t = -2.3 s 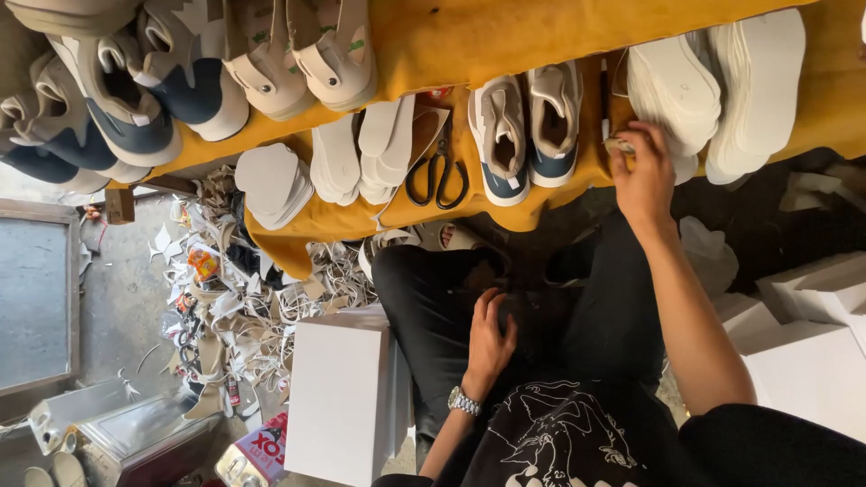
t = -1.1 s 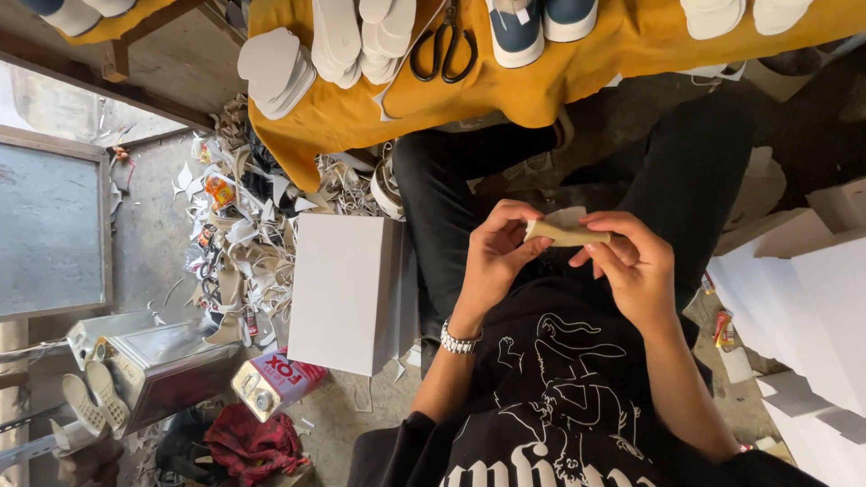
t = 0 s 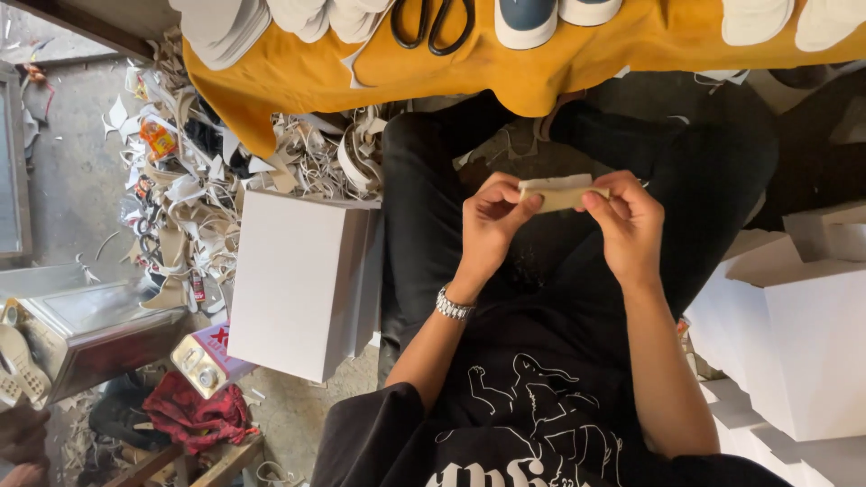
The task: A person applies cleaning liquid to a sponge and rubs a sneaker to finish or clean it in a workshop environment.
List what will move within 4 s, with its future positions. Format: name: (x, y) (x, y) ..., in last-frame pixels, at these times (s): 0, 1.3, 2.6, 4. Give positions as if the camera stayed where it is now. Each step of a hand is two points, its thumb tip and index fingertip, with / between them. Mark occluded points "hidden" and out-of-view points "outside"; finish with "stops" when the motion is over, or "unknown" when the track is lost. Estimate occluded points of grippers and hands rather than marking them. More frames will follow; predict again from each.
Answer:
small beige sponge: (562, 195) (522, 195) hidden (537, 165)
left hand: (540, 199)/(530, 204) (521, 185)/(533, 174) (534, 173)/(529, 151) outside
right hand: (583, 192)/(589, 197) (520, 193)/(516, 177) (533, 169)/(524, 165) (537, 170)/(525, 161)

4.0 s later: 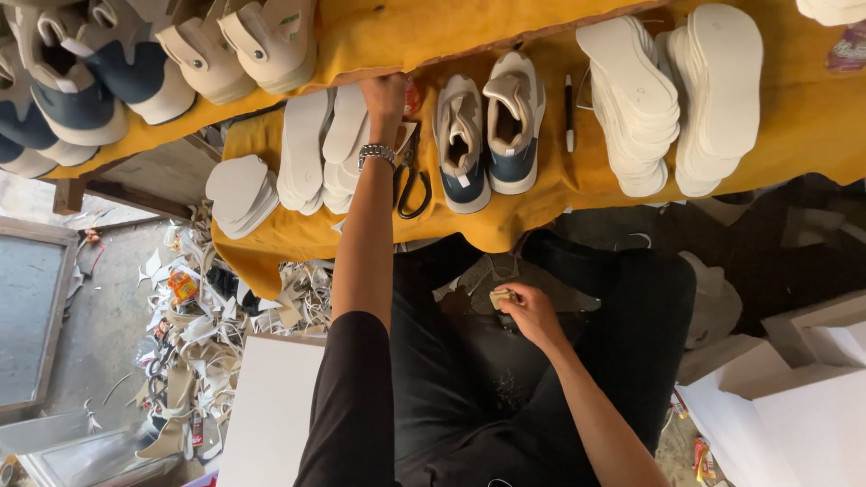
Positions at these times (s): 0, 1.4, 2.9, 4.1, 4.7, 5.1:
small beige sponge: (502, 298) (529, 291) (514, 295) (532, 285) (527, 281) (519, 281)
clear bottle with red label and yellow cap: (410, 97) (447, 307) (442, 308) (462, 299) (397, 112) (407, 98)
left hand: (395, 83)/(396, 81) (478, 311)/(493, 284) (470, 315)/(484, 290) (493, 311)/(488, 273) (417, 111)/(391, 73) (415, 59)/(394, 51)
right hand: (502, 303)/(492, 294) (519, 293)/(522, 280) (510, 301)/(509, 284) (534, 284)/(536, 269) (533, 282)/(529, 269) (523, 281)/(523, 268)

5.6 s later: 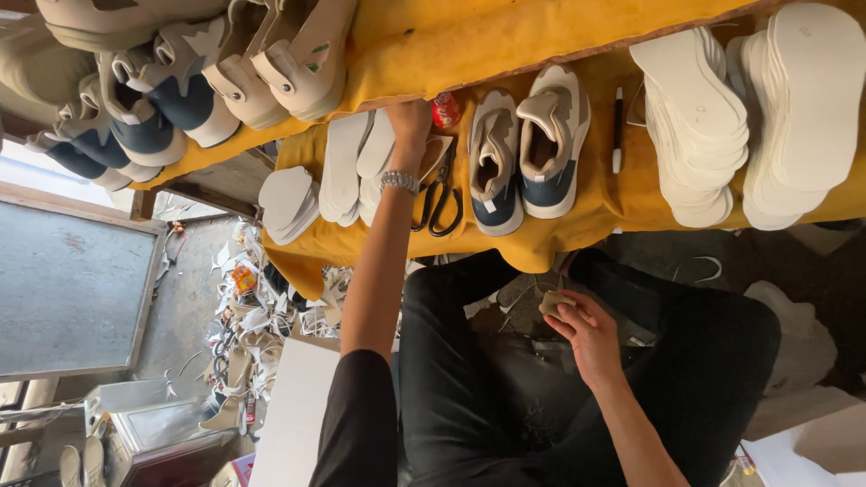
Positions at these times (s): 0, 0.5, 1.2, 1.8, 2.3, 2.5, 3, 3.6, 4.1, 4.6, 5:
small beige sponge: (555, 303) (561, 303) (585, 296) (496, 376) (479, 393) (464, 406) (476, 379) (465, 408) (451, 415) (447, 404) (456, 410)
white, tan and navy sneaker: (551, 142) (558, 133) (566, 198) (445, 429) (446, 418) (444, 419) (442, 416) (445, 420) stops
left hand: (445, 93)/(409, 82) (533, 93)/(547, 89) (526, 251)/(542, 235) (428, 441)/(447, 425) (425, 407)/(447, 417) (417, 400)/(441, 409) (412, 401)/(439, 411) (408, 407)/(437, 414) (397, 416)/(430, 410) (404, 410)/(438, 410) (410, 411)/(440, 413)
right hand: (560, 306)/(560, 289) (567, 306)/(562, 292) (590, 300)/(593, 287) (494, 382)/(496, 363) (476, 393)/(467, 383) (461, 407)/(453, 397) (478, 375)/(471, 370) (465, 403)/(456, 399) (447, 405)/(442, 402) (447, 395)/(437, 393) (456, 399)/(447, 400)

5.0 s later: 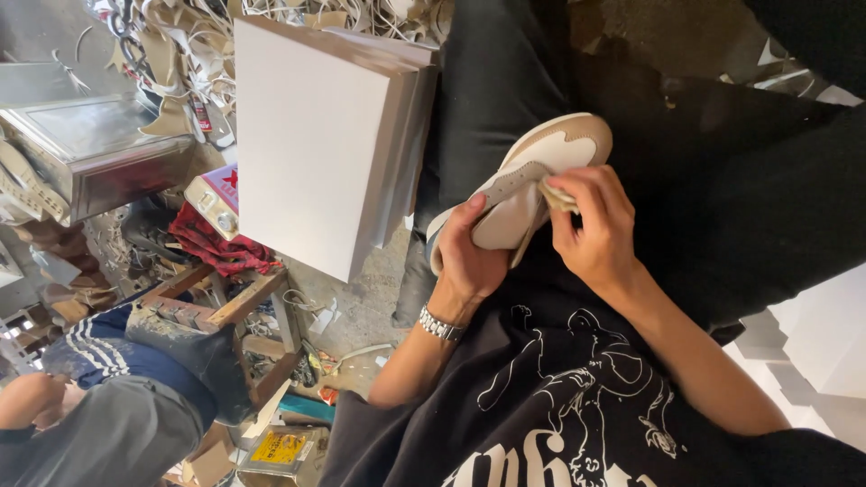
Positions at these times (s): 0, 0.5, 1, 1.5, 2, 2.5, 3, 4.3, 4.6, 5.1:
small beige sponge: (558, 195) (557, 192) (551, 174) (550, 167) (543, 180) (549, 185) (603, 177) (547, 179) (553, 181) (552, 198)
left hand: (474, 183)/(516, 188) (472, 183)/(513, 186) (464, 178)/(504, 180) (473, 176)/(515, 178) (461, 166)/(511, 172) (477, 161)/(527, 172) (427, 161)/(497, 169) (439, 167)/(504, 169) (438, 165)/(505, 170) (423, 158)/(499, 165)
right hand: (558, 178)/(546, 180) (558, 178)/(547, 180) (553, 159)/(542, 160) (558, 156)/(543, 155) (551, 164)/(539, 167) (557, 168)/(545, 174) (583, 169)/(594, 163) (557, 157)/(542, 158) (561, 160)/(544, 162) (551, 178)/(541, 181)

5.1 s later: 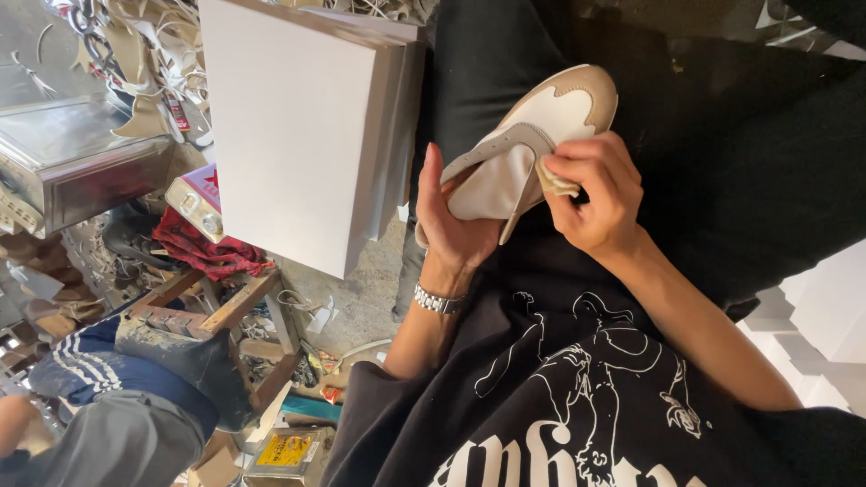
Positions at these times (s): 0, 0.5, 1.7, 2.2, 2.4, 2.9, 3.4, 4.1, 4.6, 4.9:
small beige sponge: (558, 179) (556, 178) (564, 165) (581, 137) (569, 157) (562, 152) (587, 136) (572, 149) (581, 164) (576, 172)
left hand: (418, 143)/(499, 145) (426, 149)/(505, 153) (435, 164)/(504, 156) (455, 155)/(520, 146) (502, 192)/(462, 163) (437, 156)/(502, 148) (450, 155)/(505, 143) (450, 155)/(499, 153) (515, 185)/(487, 148) (523, 187)/(469, 143)
right hand: (555, 156)/(545, 160) (551, 157)/(542, 160) (549, 147)/(550, 147) (573, 127)/(582, 117) (548, 141)/(562, 140) (559, 132)/(557, 133) (567, 125)/(575, 122) (551, 143)/(557, 140) (563, 160)/(577, 162) (563, 164)/(573, 170)

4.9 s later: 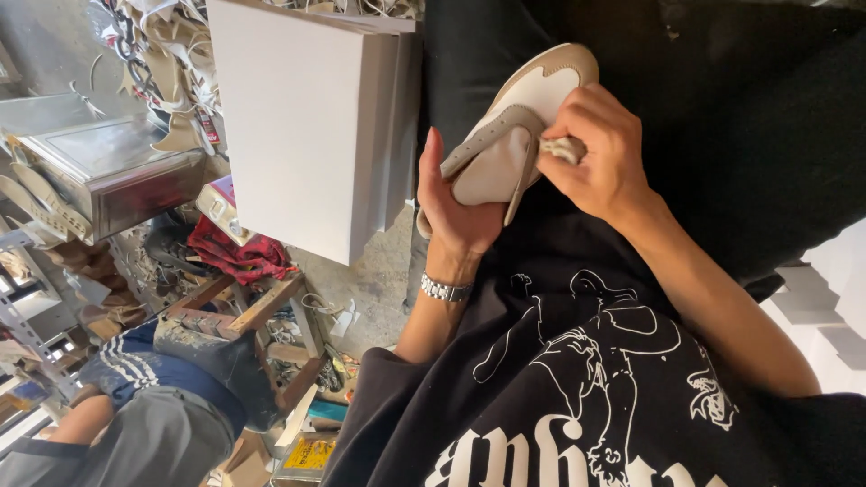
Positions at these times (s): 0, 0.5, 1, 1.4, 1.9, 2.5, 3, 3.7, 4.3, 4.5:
small beige sponge: (563, 149) (544, 141) (548, 156) (561, 119) (567, 119) (541, 157) (616, 135) (551, 117) (592, 34) (580, 16)
white, tan and navy sneaker: (509, 135) (504, 140) (509, 142) (503, 136) (503, 141) (508, 132) (510, 142) (512, 130) (487, 115) (490, 104)
left hand: (511, 167)/(459, 129) (436, 139)/(485, 137) (408, 137)/(490, 125) (430, 141)/(496, 125) (425, 143)/(477, 135) (409, 137)/(485, 128) (388, 145)/(483, 126) (425, 154)/(496, 131) (460, 153)/(483, 121) (500, 142)/(514, 123)
right hand: (549, 142)/(558, 147) (523, 124)/(531, 126) (528, 155)/(536, 141) (552, 111)/(562, 101) (548, 105)/(563, 104) (530, 138)/(534, 140) (602, 131)/(615, 122) (558, 98)/(558, 85) (579, 29)/(580, 21) (562, 2)/(574, 4)

